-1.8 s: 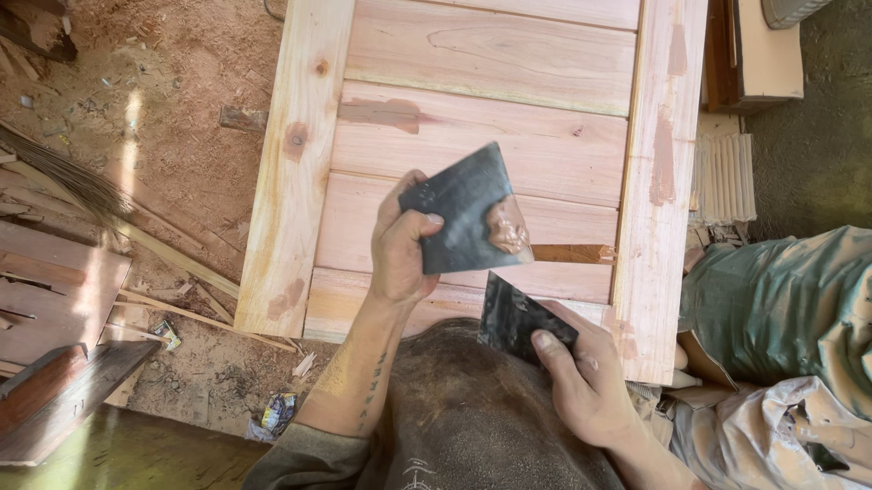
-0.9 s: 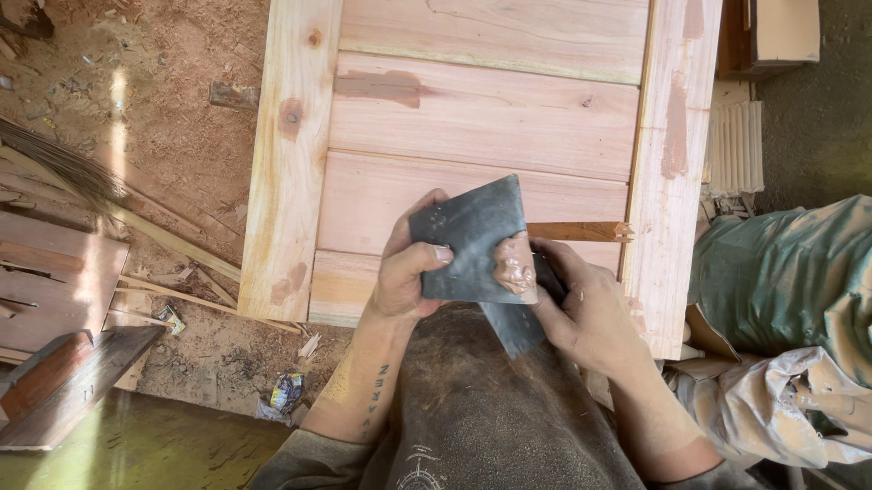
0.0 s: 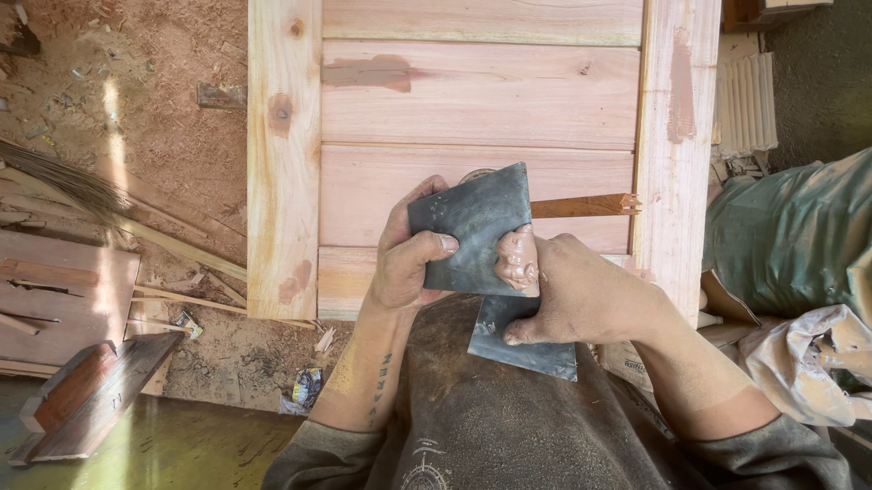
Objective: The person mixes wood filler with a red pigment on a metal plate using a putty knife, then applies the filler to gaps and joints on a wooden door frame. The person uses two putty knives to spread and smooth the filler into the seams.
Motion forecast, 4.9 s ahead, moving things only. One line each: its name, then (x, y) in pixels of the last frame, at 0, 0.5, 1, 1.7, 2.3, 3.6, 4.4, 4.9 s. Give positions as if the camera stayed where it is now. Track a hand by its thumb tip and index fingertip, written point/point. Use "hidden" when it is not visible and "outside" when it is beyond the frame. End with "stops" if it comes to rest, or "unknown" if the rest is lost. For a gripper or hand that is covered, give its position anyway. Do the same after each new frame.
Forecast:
metal plate with a blob of filler: (476, 234) (463, 222) (469, 224) (464, 225) (463, 226) (446, 229) (445, 233) (305, 209)
small dark metal scraper: (520, 340) (513, 332) (507, 335) (499, 337) (497, 341) (491, 345) (490, 352) (523, 299)
left hand: (449, 241)/(449, 212) (432, 231)/(433, 200) (442, 232)/(440, 207) (438, 235)/(434, 209) (437, 237)/(432, 210) (418, 238)/(419, 208) (414, 244)/(415, 213) (285, 231)/(283, 176)
right hand: (510, 342)/(495, 275) (499, 337)/(489, 252) (495, 340)/(484, 268) (488, 342)/(481, 275) (484, 348)/(478, 283) (482, 359)/(464, 267) (483, 368)/(462, 289) (529, 307)/(512, 279)

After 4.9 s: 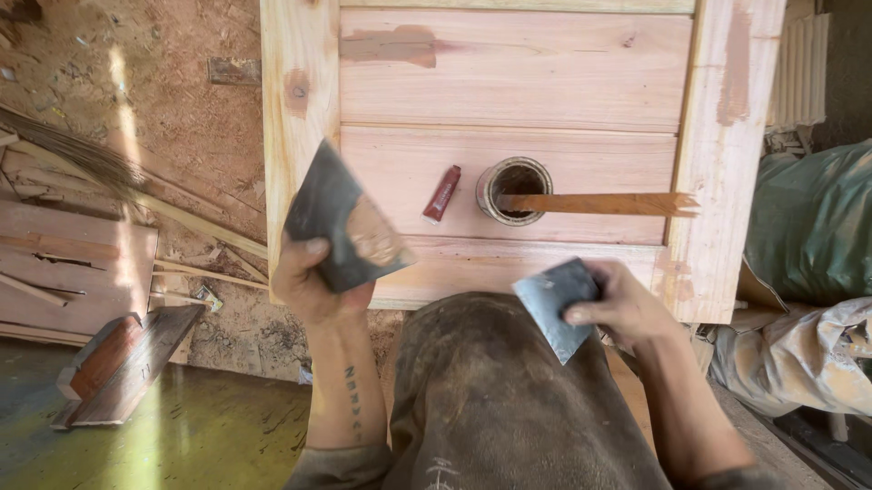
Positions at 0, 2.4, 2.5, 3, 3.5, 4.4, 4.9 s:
metal plate with a blob of filler: (341, 222) (366, 70) (355, 83) (362, 156) (411, 159) (462, 173) (466, 182)
small dark metal scraper: (560, 306) hidden (536, 137) (555, 201) (541, 229) (522, 220) (508, 189)
left hand: (321, 248)/(316, 186) (337, 53)/(344, 54) (336, 80)/(343, 69) (344, 161)/(352, 160) (393, 164)/(408, 157) (447, 180)/(464, 163) (444, 181)/(465, 166)
right hand: (568, 318)/(548, 283) (562, 98)/(541, 90) (561, 128)/(537, 118) (597, 191)/(569, 171) (546, 231)/(544, 233) (512, 229)/(519, 227) (490, 207)/(501, 198)

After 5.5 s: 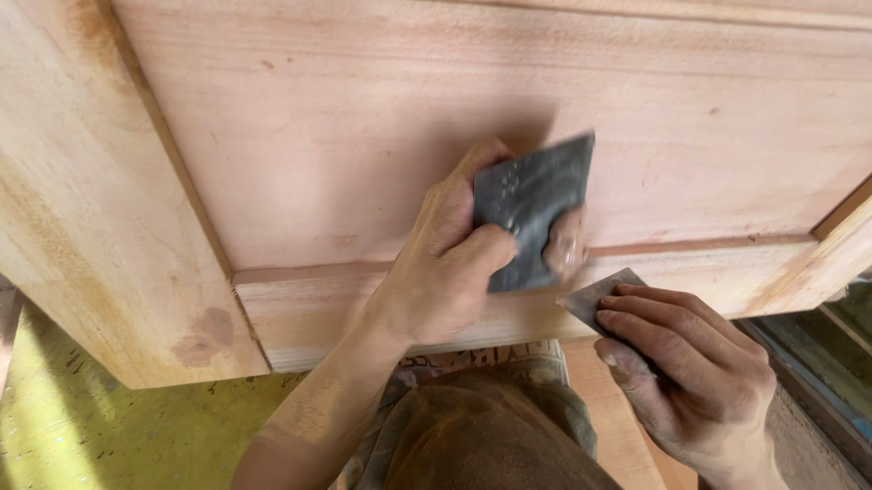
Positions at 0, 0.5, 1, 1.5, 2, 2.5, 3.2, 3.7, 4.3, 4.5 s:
metal plate with a blob of filler: (534, 214) (378, 246) (206, 301) (137, 351) (233, 441) outside outside outside outside outside
small dark metal scraper: (613, 310) (523, 319) (469, 337) (488, 350) outside outside outside outside outside outside
left hand: (510, 240)/(542, 190) (329, 289)/(365, 221) (144, 355)/(191, 255) (54, 404)/(115, 285) (197, 484)/(217, 372) outside outside outside outside outside
right hand: (598, 338)/(612, 315) (478, 328)/(491, 313) (460, 338)/(474, 323) (476, 341)/(487, 323) outside outside outside outside outside outside

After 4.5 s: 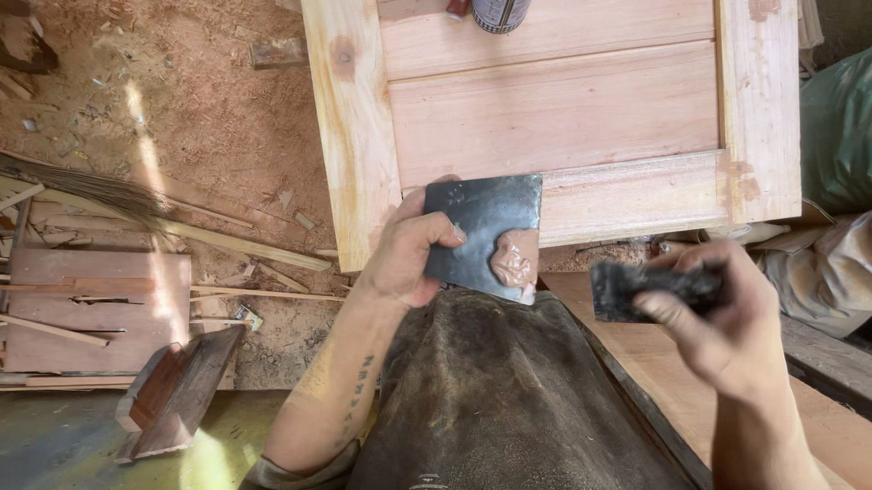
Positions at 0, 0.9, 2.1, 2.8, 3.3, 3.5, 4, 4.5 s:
metal plate with a blob of filler: (485, 234) (452, 221) (354, 103) (356, 94) (357, 99) (358, 99) (361, 100) (363, 110)
small dark metal scraper: (651, 293) (496, 298) (333, 196) (342, 169) (355, 198) (361, 210) (367, 227) (358, 178)
left hand: (454, 234)/(463, 185) (434, 212)/(443, 183) (345, 84)/(369, 87) (350, 71)/(378, 90) (349, 73)/(384, 96) (350, 75)/(386, 97) (357, 78)/(384, 92) (357, 85)/(390, 107)
right hand: (646, 292)/(664, 280) (528, 307)/(508, 286) (327, 193)/(337, 195) (326, 155)/(339, 159) (336, 183)/(347, 187) (338, 194)/(351, 199) (344, 211)/(357, 213) (350, 168)/(361, 183)

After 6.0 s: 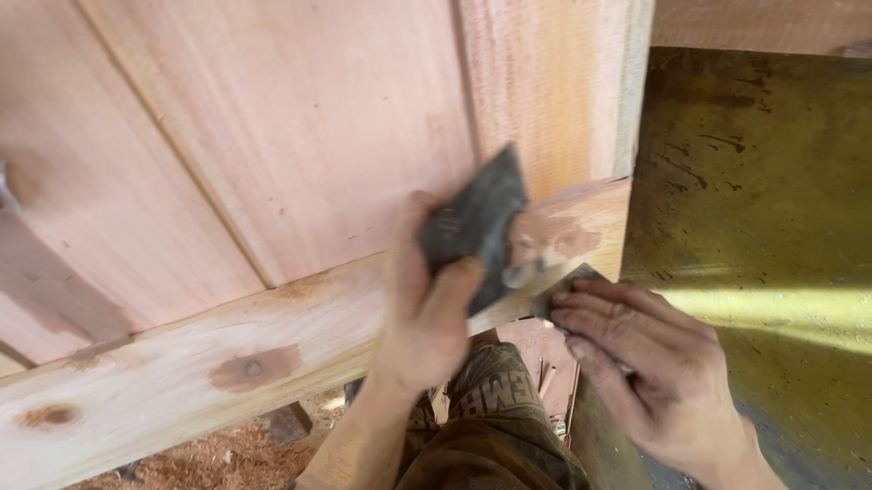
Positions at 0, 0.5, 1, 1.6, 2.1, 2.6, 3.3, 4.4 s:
metal plate with a blob of filler: (476, 231) (449, 268) (458, 262) (432, 261) (407, 271) (419, 266) (412, 261) (408, 256)
small dark metal scraper: (575, 298) (647, 206) (665, 198) (547, 232) (508, 273) (556, 230) (569, 216) (663, 207)
left hand: (477, 264)/(480, 218) (415, 286)/(415, 233) (420, 272)/(433, 219) (391, 269)/(416, 202) (363, 284)/(388, 198) (372, 280)/(394, 193) (368, 272)/(394, 181) (365, 260)/(394, 177)
right hand: (572, 346)/(563, 318) (614, 237)/(622, 214) (642, 226)/(651, 194) (534, 249)/(548, 214) (508, 290)/(514, 260) (530, 260)/(530, 232) (536, 257)/(538, 222) (638, 239)/(641, 210)

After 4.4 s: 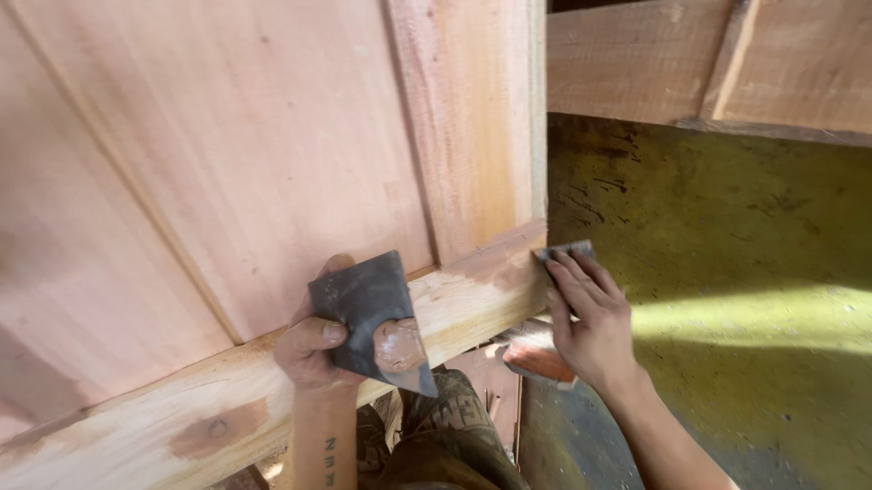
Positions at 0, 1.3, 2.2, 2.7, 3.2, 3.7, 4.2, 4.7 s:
metal plate with a blob of filler: (372, 321) (376, 322) (417, 312) (676, 248) outside outside outside hidden
small dark metal scraper: (565, 260) (465, 296) (676, 311) (833, 181) (867, 159) outside outside hidden
left hand: (334, 329)/(356, 256) (338, 331)/(361, 256) (393, 327)/(384, 253) (692, 269)/(637, 203) (870, 144)/(855, 112) outside unknown
right hand: (551, 286)/(550, 263) (447, 310)/(466, 274) (733, 277)/(668, 275) outside/(814, 164) outside/(841, 138) outside outside unknown

